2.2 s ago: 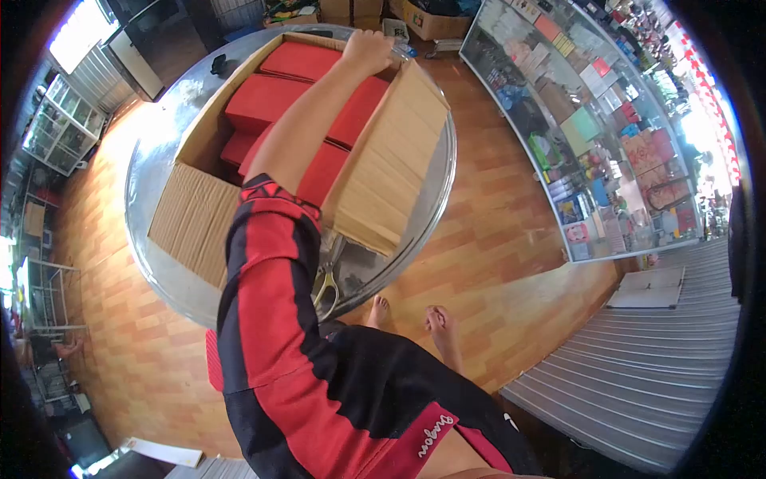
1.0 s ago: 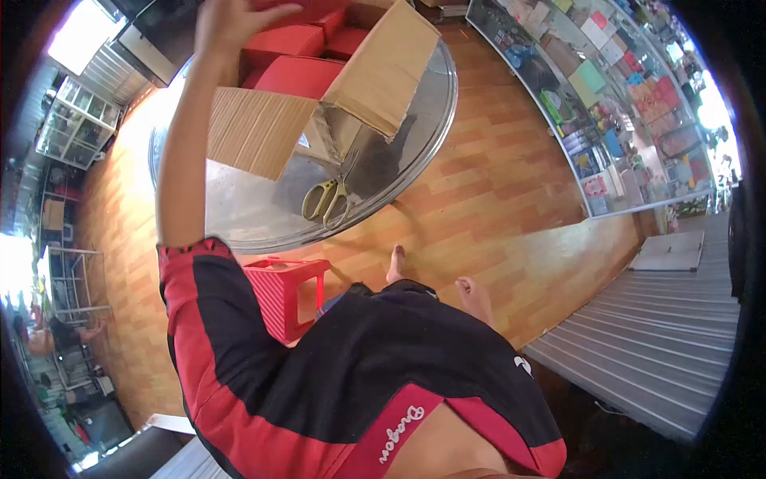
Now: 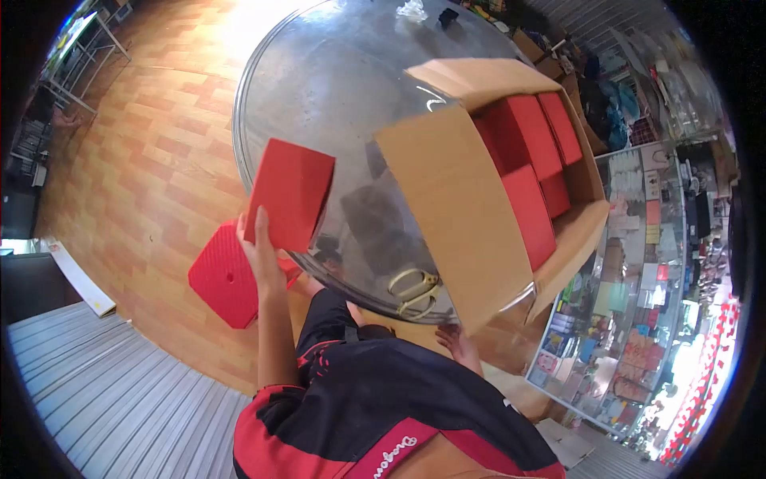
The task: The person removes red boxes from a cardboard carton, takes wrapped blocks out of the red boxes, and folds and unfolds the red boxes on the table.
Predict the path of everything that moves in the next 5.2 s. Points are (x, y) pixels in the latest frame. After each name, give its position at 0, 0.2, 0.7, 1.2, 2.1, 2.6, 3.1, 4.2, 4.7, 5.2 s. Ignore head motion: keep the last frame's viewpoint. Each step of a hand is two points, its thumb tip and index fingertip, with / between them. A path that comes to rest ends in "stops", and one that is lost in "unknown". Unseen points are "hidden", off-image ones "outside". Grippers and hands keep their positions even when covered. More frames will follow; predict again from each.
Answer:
brown cardboard carton: (497, 192) (497, 192) (497, 192) (497, 192) (494, 183) (491, 150) (482, 158) stops
red paper box: (291, 194) (304, 145) (286, 131) hidden hidden (409, 226) (370, 240) (329, 169) (264, 69) (250, 68)
wrapped orange and white block: hidden hidden hidden hidden hidden hidden hidden (317, 169) (303, 124) (291, 81)
left hand: (259, 211)/(249, 213) (275, 150)/(262, 158) (258, 135)/(261, 141) (312, 196)/(318, 198) (382, 237)/(376, 223) (396, 256)/(363, 245) (358, 199)/(349, 205) (283, 147)/(316, 155) (255, 59)/(268, 58) (242, 51)/(263, 60)
right hand: (461, 321)/(445, 322) (452, 319)/(441, 320) (444, 313)/(431, 315) (480, 322)/(469, 319) (566, 210)/(564, 199) (484, 232)/(490, 221) (386, 274)/(394, 237) (364, 205)/(375, 166) (331, 97)/(342, 98) (245, 74)/(257, 75)

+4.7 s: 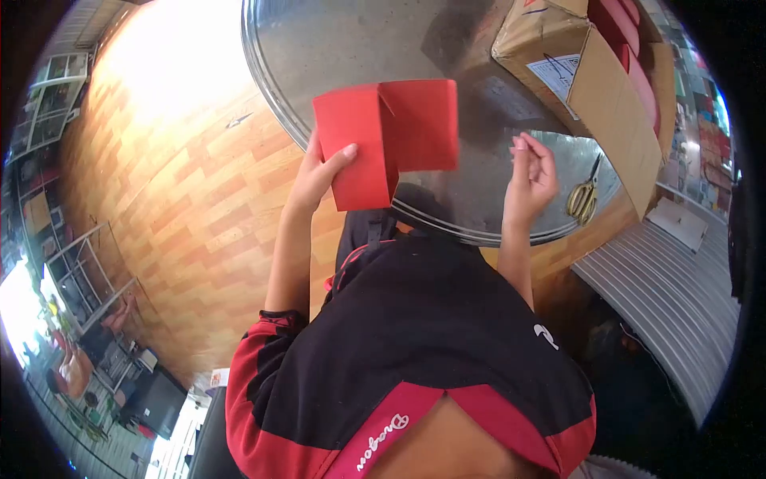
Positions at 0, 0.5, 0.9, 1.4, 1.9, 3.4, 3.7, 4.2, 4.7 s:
red paper box: (371, 141) (372, 165) (347, 111) (397, 80) stops
wrapped orange and white block: (504, 186) (476, 162) (445, 138) (495, 177) (451, 157) (524, 51) outside outside outside
left hand: (350, 144)/(337, 116) (346, 161)/(354, 133) (315, 98)/(330, 92) (330, 83)/(323, 76) (446, 147)/(427, 86) (496, 90)/outside outside (327, 6)/outside (330, 6)/outside
right hand: (513, 142)/(515, 131) (369, 173)/(371, 156) (462, 183)/(464, 169) (512, 206)/(516, 211) (477, 227)/(495, 197) (598, 203)/(631, 174) (598, 181)/(600, 171) (658, 80)/(662, 86) (659, 81)/(671, 83)

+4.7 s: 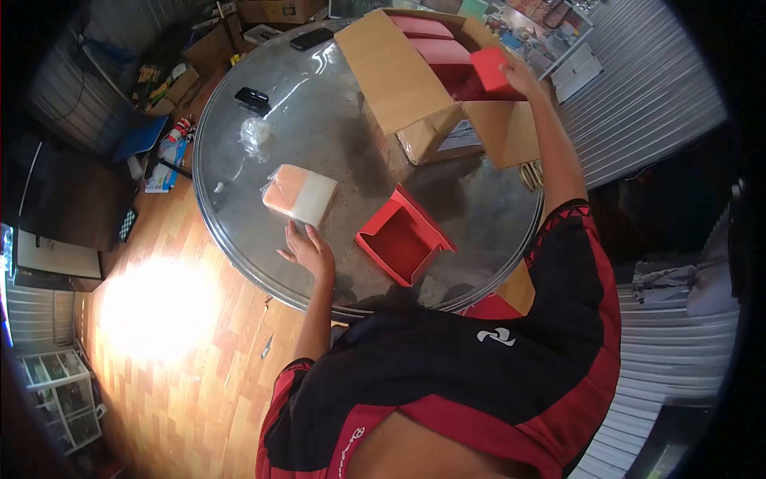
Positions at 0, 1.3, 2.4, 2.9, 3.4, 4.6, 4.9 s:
red paper box: (491, 69) (467, 208) (529, 251) (525, 249) (510, 244) (511, 231) (511, 231)
wrapped pink and white block: hidden hidden hidden (460, 257) hidden (416, 147) (328, 178)
left hand: (309, 226)/(290, 223) (474, 234)/(461, 191) (536, 257)/(521, 240) (487, 237)/(491, 232) (510, 250)/(493, 233) (481, 313)/(482, 295) outside
right hand: (499, 68)/(502, 55) (511, 278)/(527, 217) (559, 277)/(564, 227) (586, 252)/(572, 222) (530, 251)/(528, 243) (474, 173)/(478, 164) (348, 153)/(353, 145)

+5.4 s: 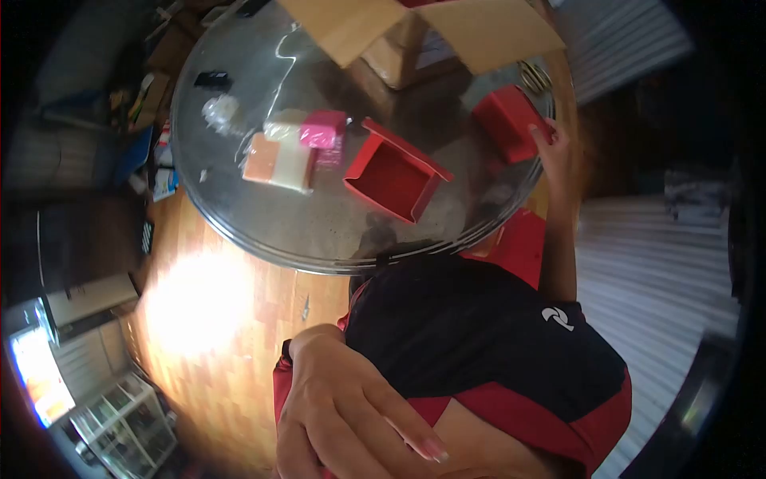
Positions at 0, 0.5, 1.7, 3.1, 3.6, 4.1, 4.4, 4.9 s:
red paper box: (512, 122) (513, 121) (545, 143) (530, 140) (579, 134) (356, 94) (205, 97) (285, 64)
left hand: outside (573, 407)/(619, 390) (560, 171)/(513, 138) (509, 155)/(523, 131) (564, 165)/(523, 125) (286, 179)/(239, 167) (177, 116)/(157, 117) (304, 92)/(285, 70)
right hand: (532, 127)/(543, 122) (527, 141)/(544, 124) (553, 169)/(561, 143) (528, 207)/(544, 151) (587, 188)/(581, 158) (551, 190)/(529, 159) (457, 180)/(457, 149) (436, 174)/(439, 167)

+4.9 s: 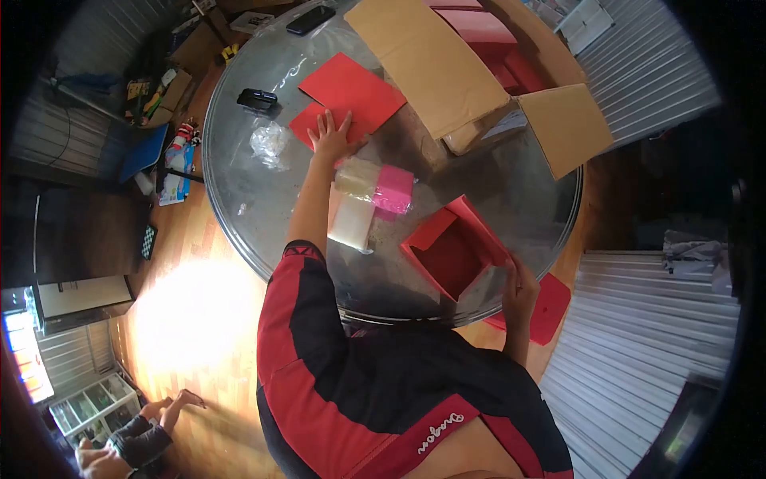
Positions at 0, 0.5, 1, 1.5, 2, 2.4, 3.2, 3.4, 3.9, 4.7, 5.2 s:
red paper box: (455, 248) (493, 241) (491, 260) (497, 265) (479, 273) (465, 282) (468, 270) (469, 278) (473, 269) (486, 256) (489, 232)
red paper box: (347, 102) (351, 115) (355, 123) stops
left hand: (365, 138)/(345, 109) (338, 146)/(333, 112) (446, 302)/(474, 281) (479, 305)/(474, 265) (472, 286)/(465, 242) (466, 292)/(463, 243) (467, 305)/(477, 252) (464, 301)/(482, 257) (468, 286)/(472, 247) (479, 295)/(473, 254) (472, 289)/(463, 256)
right hand: (510, 262)/(509, 253) (565, 265)/(556, 260) (590, 282)/(572, 266) (526, 319)/(563, 273) (510, 296)/(538, 266) (490, 308)/(508, 272) (476, 306)/(503, 269) (481, 300)/(498, 274) (494, 290)/(507, 267) (500, 281)/(555, 278) (492, 282)/(522, 272)

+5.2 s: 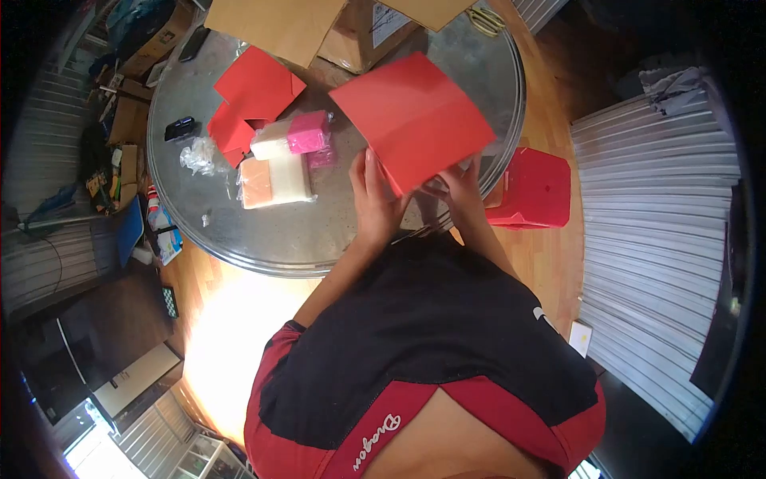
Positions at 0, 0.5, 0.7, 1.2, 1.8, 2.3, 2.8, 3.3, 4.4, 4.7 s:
red paper box: (414, 123) (418, 127) (415, 114) (413, 116) (405, 134) (423, 132) (437, 127) (425, 118) (432, 124) (324, 138)
left hand: (412, 182)/(365, 149) (417, 194)/(401, 171) (415, 183)/(374, 145) (410, 168)/(360, 134) (416, 173)/(353, 124) (396, 172)/(393, 135) (408, 164)/(372, 128) (396, 186)/(356, 133) (391, 183)/(340, 155) (264, 193)/(269, 183)
right hand: (433, 167)/(474, 147) (434, 163)/(454, 138) (430, 169)/(469, 140) (431, 178)/(484, 129) (437, 187)/(451, 134) (449, 167)/(476, 122) (470, 156)/(490, 128) (464, 157)/(493, 132) (464, 158)/(452, 144) (389, 200)/(378, 178)

